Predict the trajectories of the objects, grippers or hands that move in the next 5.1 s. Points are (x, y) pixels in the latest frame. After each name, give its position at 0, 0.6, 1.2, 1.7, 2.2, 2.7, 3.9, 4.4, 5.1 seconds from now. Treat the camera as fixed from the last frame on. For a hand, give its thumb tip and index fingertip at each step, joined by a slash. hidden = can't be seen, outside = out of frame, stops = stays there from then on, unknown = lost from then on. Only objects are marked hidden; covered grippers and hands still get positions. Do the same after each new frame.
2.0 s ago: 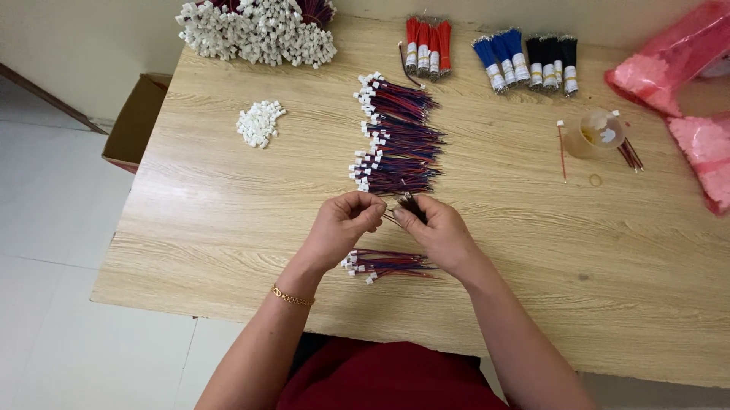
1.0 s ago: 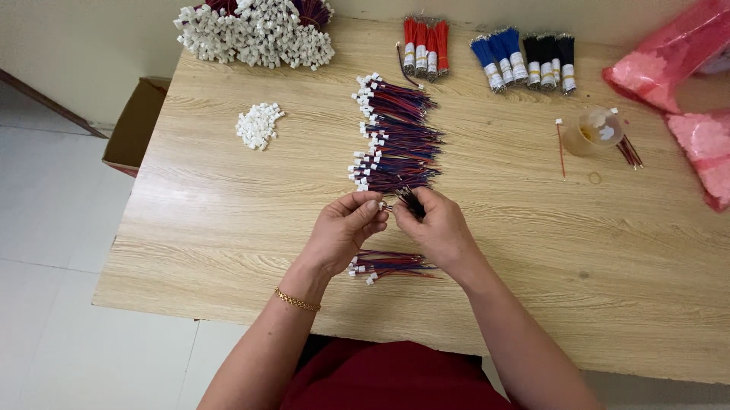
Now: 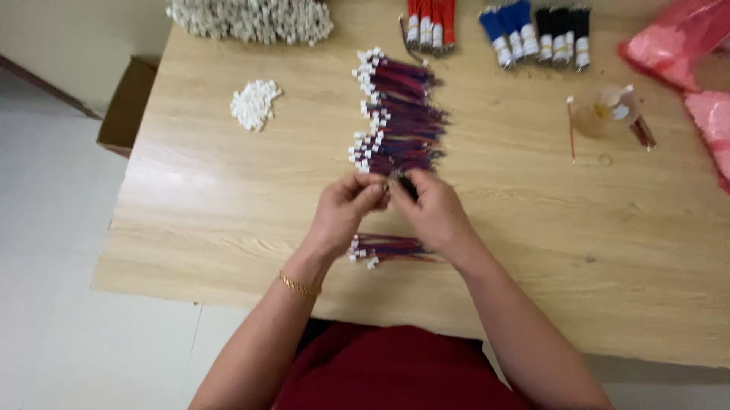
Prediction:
bundle of black wires: (407, 187) (483, 193) (427, 185) (415, 190) (420, 184) (412, 183) (402, 186) (430, 171) (411, 198)
wire lead with white connector: hidden hidden hidden hidden hidden hidden hidden (392, 230) (387, 199)
left hand: (380, 187)/(383, 180) (340, 236)/(345, 217) (358, 202)/(364, 192) (384, 186)/(384, 180) (381, 184)/(381, 176) (376, 184)/(382, 175) (377, 190)/(382, 181) (367, 227)/(365, 216) (382, 203)/(383, 191)
right hand: (393, 186)/(400, 185) (480, 182)/(472, 179) (412, 184)/(413, 187) (394, 192)/(394, 191) (400, 189)/(400, 187) (399, 183)/(402, 181) (390, 184)/(395, 180) (423, 175)/(418, 180) (393, 199)/(392, 199)

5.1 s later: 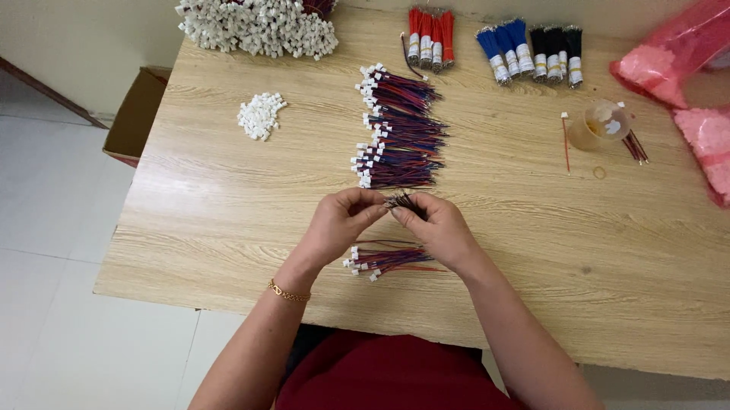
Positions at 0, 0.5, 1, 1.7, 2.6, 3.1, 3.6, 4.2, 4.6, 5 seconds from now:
bundle of black wires: (412, 206) (415, 199) (407, 195) (408, 195) (436, 176) (413, 198) (413, 201) (414, 194) stops
wire lead with white connector: (386, 241) (386, 241) (386, 241) (386, 241) (386, 241) (387, 213) (388, 204) (387, 198) stops
left hand: (383, 211)/(384, 200) (383, 205)/(384, 198) (373, 199)/(376, 189) (375, 202)/(378, 190) (358, 239)/(359, 221) (368, 220)/(373, 210) (381, 199)/(381, 197) (376, 196)/(374, 185) (376, 197)/(373, 184) (382, 198)/(378, 185)
right hand: (394, 207)/(394, 208) (397, 204)/(400, 203) (391, 198)/(397, 197) (396, 198)/(401, 198) (428, 178)/(420, 180) (401, 203)/(399, 200) (395, 207)/(396, 203) (396, 196)/(398, 198) stops

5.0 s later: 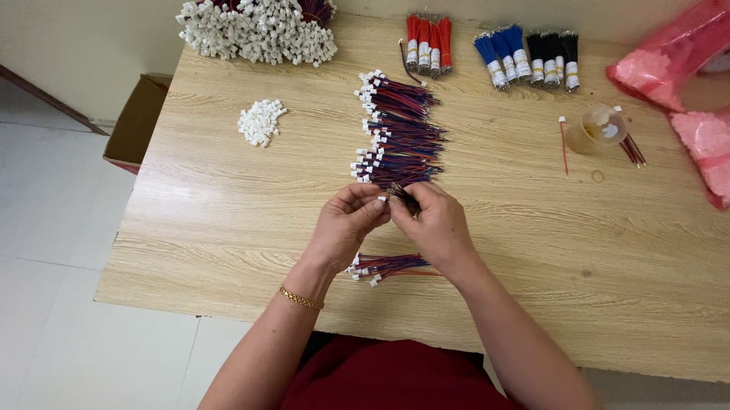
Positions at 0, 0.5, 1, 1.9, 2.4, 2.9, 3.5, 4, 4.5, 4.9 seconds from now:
bundle of black wires: (407, 199) (443, 175) (412, 197) (405, 203) (413, 193) (412, 190) (410, 194) (404, 195) (438, 176) (424, 182)
wire lead with white connector: hidden hidden (387, 256) (386, 207) (388, 204) (388, 203) (387, 200) (386, 200) (391, 209) (391, 209)
left hand: (380, 202)/(376, 189) (372, 202)/(367, 183) (357, 256)/(357, 251) (380, 210)/(381, 201) (375, 200)/(378, 190) (380, 200)/(380, 194) (371, 198)/(376, 189) (376, 200)/(379, 192) (366, 201)/(369, 184) (360, 259)/(356, 254)
right hand: (393, 201)/(398, 205) (429, 170)/(422, 171) (405, 198)/(406, 201) (390, 210)/(389, 203) (396, 201)/(399, 199) (392, 198)/(395, 192) (394, 201)/(397, 196) (389, 202)/(393, 198) (426, 173)/(418, 170) (415, 186)/(413, 189)

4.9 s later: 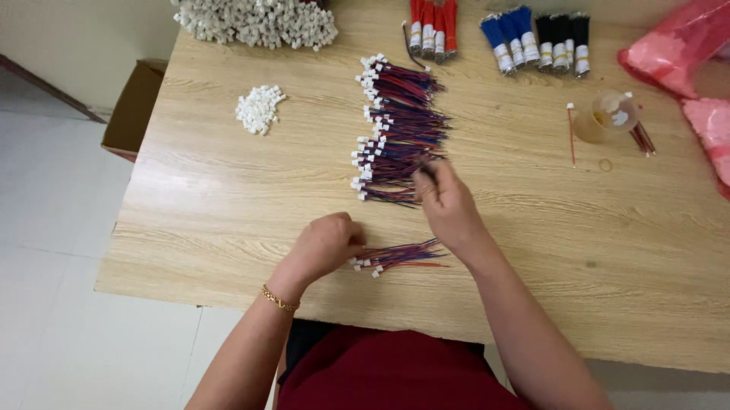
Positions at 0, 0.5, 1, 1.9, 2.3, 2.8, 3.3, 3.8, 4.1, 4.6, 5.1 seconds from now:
bundle of black wires: (428, 172) (407, 195) (412, 188) (412, 187) (410, 188) (407, 189) (411, 177) (427, 172) (385, 188) (408, 177) (409, 193)
small bunch of red and blue wires with white connectors: (394, 256) (394, 256) (394, 256) (394, 256) (394, 256) (394, 256) (394, 256) (395, 254) (390, 228) (395, 224) (395, 224)
wire lead with white connector: (391, 247) (385, 200) (388, 196) (390, 194) (388, 195) (388, 196) (395, 194) (389, 199) hidden hidden hidden
left hand: (362, 250)/(358, 245) (373, 209)/(377, 200) (383, 197)/(384, 192) (376, 191)/(382, 183) (377, 191)/(382, 184) (379, 193)/(383, 186) (382, 185)/(386, 177) (393, 277)/(389, 239) (381, 238)/(385, 228) (359, 208)/(359, 200) (374, 226)/(373, 216)
right hand: (419, 177)/(416, 180) (396, 198)/(395, 197) (396, 195)/(394, 190) (398, 196)/(402, 194) (397, 196)/(400, 194) (394, 194)/(399, 189) (404, 179)/(401, 180) (421, 179)/(417, 177) (377, 194)/(380, 189) (399, 186)/(399, 181) (395, 203)/(394, 195)

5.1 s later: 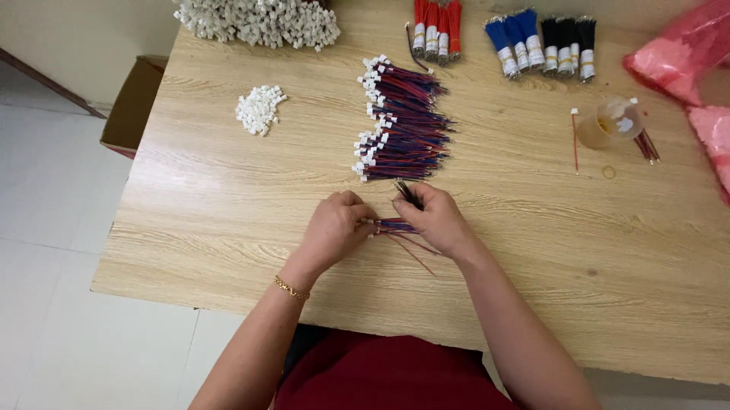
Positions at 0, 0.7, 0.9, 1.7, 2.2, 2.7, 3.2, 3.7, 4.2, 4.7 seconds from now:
bundle of black wires: (411, 196) (414, 191) (415, 188) (410, 188) (410, 188) (407, 190) (433, 161) (423, 181) (419, 191) (414, 190)
wire lead with white connector: (388, 221) (387, 196) (388, 195) (390, 195) (391, 195) (391, 197) (397, 181) (389, 194) (389, 194) hidden
wire lead with white connector: hidden hidden hidden hidden hidden hidden hidden hidden (391, 218) (387, 195)
left hand: (374, 228)/(373, 219) (377, 191)/(382, 184) (377, 192)/(383, 180) (377, 192)/(381, 182) (379, 192)/(382, 182) (383, 194)/(387, 183) (371, 180)/(376, 170) (369, 229)/(371, 219) (370, 228)/(372, 221) (378, 194)/(382, 183)
right hand: (396, 206)/(395, 198) (397, 197)/(396, 194) (396, 192)/(399, 188) (396, 191)/(401, 189) (399, 191)/(404, 191) (395, 195)/(400, 193) (425, 162)/(419, 163) (414, 185)/(413, 183) (402, 198)/(404, 193) (396, 198)/(398, 195)

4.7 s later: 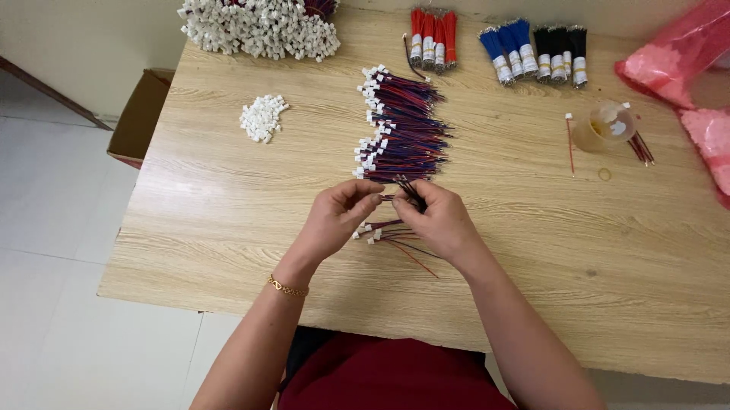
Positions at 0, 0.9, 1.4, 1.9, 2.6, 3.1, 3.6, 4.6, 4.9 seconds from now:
bundle of black wires: (412, 194) (402, 187) (406, 189) (401, 186) (430, 178) (457, 178) (461, 180) (422, 189) (419, 193)
wire lead with white connector: hidden hidden hidden hidden hidden hidden hidden (388, 226) (371, 220)
left hand: (378, 198)/(381, 187) (377, 195)/(382, 186) (376, 194)/(381, 183) (381, 194)/(384, 184) (377, 221)/(376, 208) (377, 230)/(374, 227) (381, 208)/(382, 205) (354, 235)/(355, 228) (357, 224)/(363, 213)
right hand: (395, 201)/(396, 198) (397, 189)/(399, 182) (394, 192)/(401, 189) (392, 190)/(395, 185) (418, 177)/(407, 180) (459, 156)/(444, 157) (465, 153)/(451, 154) (412, 194)/(410, 190) (400, 201)/(400, 189)

